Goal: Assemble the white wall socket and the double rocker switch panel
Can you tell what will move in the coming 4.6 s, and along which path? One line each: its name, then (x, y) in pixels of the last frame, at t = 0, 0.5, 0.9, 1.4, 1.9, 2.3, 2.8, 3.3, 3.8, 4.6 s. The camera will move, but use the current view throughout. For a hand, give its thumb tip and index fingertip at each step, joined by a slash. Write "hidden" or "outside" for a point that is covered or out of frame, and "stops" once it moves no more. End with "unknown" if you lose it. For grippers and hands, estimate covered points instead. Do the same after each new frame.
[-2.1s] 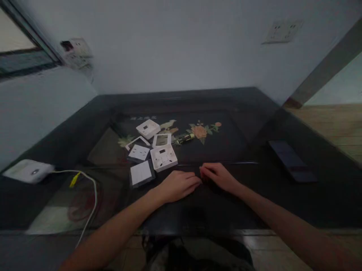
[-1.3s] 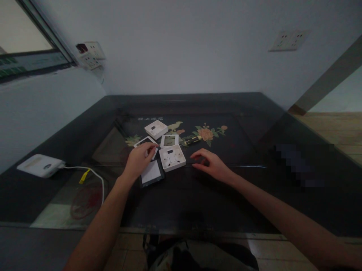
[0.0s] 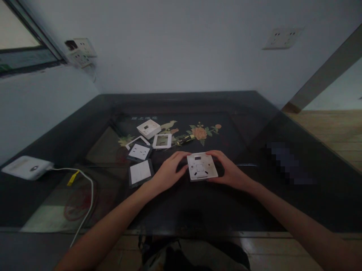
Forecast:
white square mounting box: (202, 166) (202, 167) (200, 167) (200, 168) (200, 169) (200, 172) (201, 172) (200, 172) (202, 175) (202, 175)
five-hole socket panel with dark rim: (139, 152) (139, 152) (139, 152) (139, 152) (143, 151) (140, 149) (145, 151) (142, 148) (187, 152) (205, 157)
left hand: (186, 165)/(192, 156) (186, 166)/(192, 157) (186, 167)/(192, 159) (132, 142)/(129, 146) (137, 149)/(132, 150) (131, 139)/(130, 138) (139, 145)/(138, 143) (141, 143)/(138, 139) (182, 143)/(182, 140) (200, 175)/(192, 140)
right hand: (207, 180)/(205, 155) (208, 183)/(205, 157) (205, 186)/(203, 158) (207, 182)/(205, 157) (207, 181)/(204, 157) (207, 181)/(205, 155) (208, 180)/(205, 156) (206, 185)/(203, 158) (212, 167)/(212, 149) (211, 156)/(210, 153)

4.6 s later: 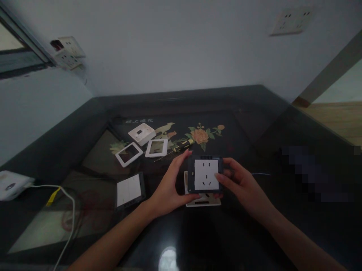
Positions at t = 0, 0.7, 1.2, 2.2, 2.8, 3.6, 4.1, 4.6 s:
five-hole socket panel with dark rim: (206, 175) (204, 177) (205, 180) (201, 185) stops
left hand: (200, 197)/(188, 151) (198, 199)/(193, 159) (199, 205)/(193, 164) (193, 209)/(192, 170) stops
right hand: (214, 173)/(213, 166) (213, 176)/(209, 165) (217, 202)/(210, 165) (213, 205)/(206, 179) (217, 206)/(208, 173) (215, 203)/(207, 173) stops

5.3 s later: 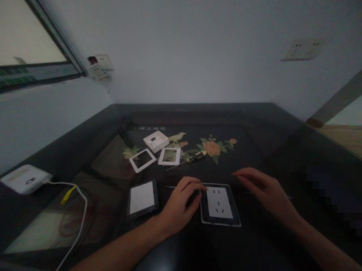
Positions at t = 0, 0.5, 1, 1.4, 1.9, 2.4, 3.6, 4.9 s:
yellow and black screwdriver: (195, 157) (195, 158) (207, 159) stops
small metal screw: hidden hidden hidden hidden hidden (186, 155) (236, 196) (228, 200)
left hand: (198, 194)/(207, 191) (198, 190)/(204, 183) (199, 190)/(204, 183) (198, 189)/(203, 181) (199, 190)/(203, 182) (199, 190)/(205, 183) (206, 218)/(210, 183) (205, 218)/(211, 184)
right hand: (239, 177)/(233, 176) (192, 162)/(190, 158) (205, 160)/(201, 158) (164, 171)/(163, 165) (164, 172)/(162, 165) (185, 153)/(183, 150) (239, 196)/(238, 196) (230, 200)/(230, 201)

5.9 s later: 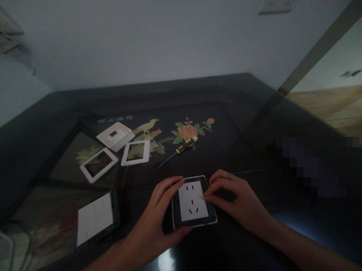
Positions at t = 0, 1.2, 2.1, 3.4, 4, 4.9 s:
yellow and black screwdriver: (184, 147) (184, 147) (251, 135) (253, 165) (254, 166) (221, 170)
right hand: (204, 196)/(207, 198) (205, 159)/(200, 149) (261, 140)/(260, 133) (255, 161)/(265, 158) (256, 164)/(266, 160) (219, 203)/(200, 191)

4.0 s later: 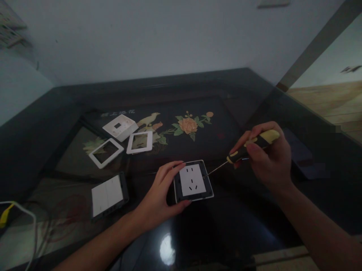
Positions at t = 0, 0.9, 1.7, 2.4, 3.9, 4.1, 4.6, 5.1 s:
yellow and black screwdriver: (247, 150) (220, 154) (223, 156) (225, 155) (221, 160) (215, 168) (225, 159) (218, 162)
right hand: (245, 142)/(253, 138) (213, 168)/(198, 156) (220, 169)/(210, 162) (219, 163)/(201, 143) (220, 166)/(189, 142) (205, 171)/(186, 159) (223, 160)/(191, 135) (200, 167)/(194, 149)

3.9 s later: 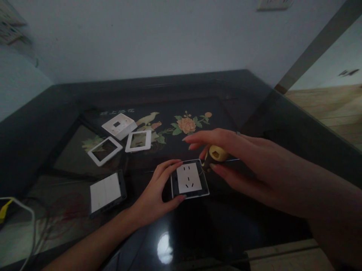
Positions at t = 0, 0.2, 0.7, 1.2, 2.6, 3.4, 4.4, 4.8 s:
yellow and black screwdriver: (213, 157) (208, 164) (215, 155) (210, 158) (213, 156) (215, 157) (217, 153) (212, 156)
right hand: (213, 163)/(184, 140) (199, 168)/(181, 156) (216, 157)/(186, 133) (194, 164)/(190, 147) (204, 161)/(196, 148) (218, 161)/(192, 142) (198, 163)/(200, 143) (212, 156)/(192, 145)

